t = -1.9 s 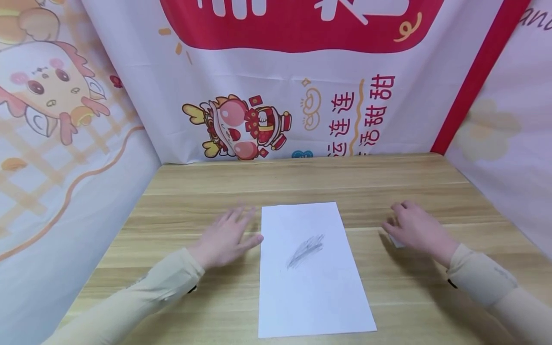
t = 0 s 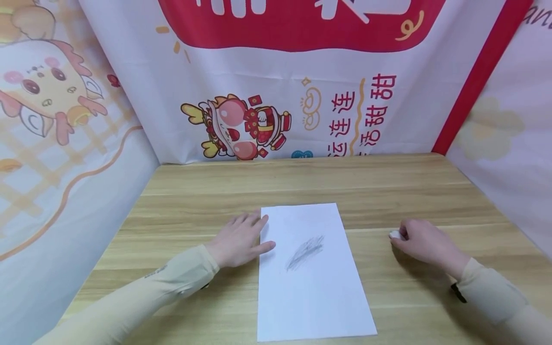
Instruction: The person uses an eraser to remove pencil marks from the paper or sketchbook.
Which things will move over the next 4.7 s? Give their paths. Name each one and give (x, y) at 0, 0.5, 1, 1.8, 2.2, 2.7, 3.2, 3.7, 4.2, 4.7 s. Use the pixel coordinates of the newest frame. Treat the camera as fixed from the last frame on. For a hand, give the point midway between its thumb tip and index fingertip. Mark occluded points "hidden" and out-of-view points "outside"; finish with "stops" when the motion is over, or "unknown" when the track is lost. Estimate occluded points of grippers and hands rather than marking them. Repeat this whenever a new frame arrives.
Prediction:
small white eraser: (395, 235) (386, 227) (353, 224) (337, 228) (337, 229) (335, 229) (336, 231) (329, 230) (327, 232) (328, 237)
left hand: (267, 230) (265, 227) (267, 237) (276, 227) (274, 233) (276, 235) stops
right hand: (391, 240) (381, 231) (349, 228) (334, 233) (333, 233) (331, 233) (332, 229) (327, 228) stops

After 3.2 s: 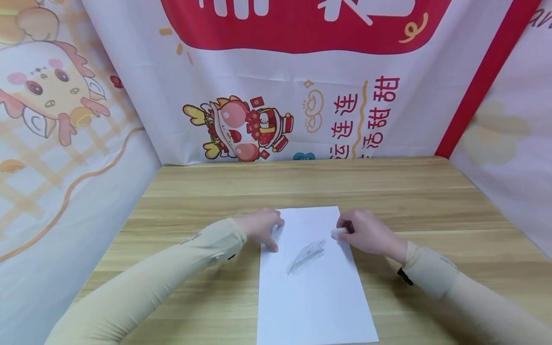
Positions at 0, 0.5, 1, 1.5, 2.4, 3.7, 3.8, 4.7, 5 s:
small white eraser: (338, 234) (331, 233) (329, 236) (330, 240) (328, 233) (329, 242) stops
right hand: (333, 232) (329, 231) (327, 234) (327, 234) (324, 232) (324, 237) stops

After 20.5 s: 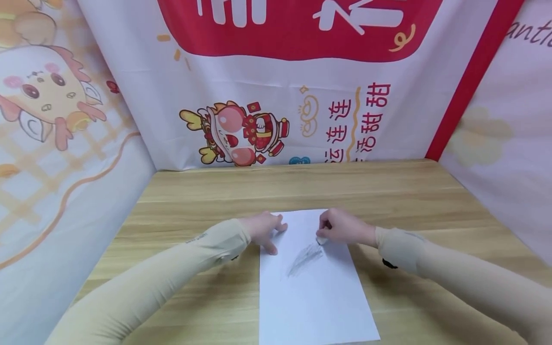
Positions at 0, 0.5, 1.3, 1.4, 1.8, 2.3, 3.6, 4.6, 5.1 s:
small white eraser: (321, 240) (321, 242) (319, 242) (321, 244) (321, 239) (320, 239) (320, 242) (323, 255) (321, 247)

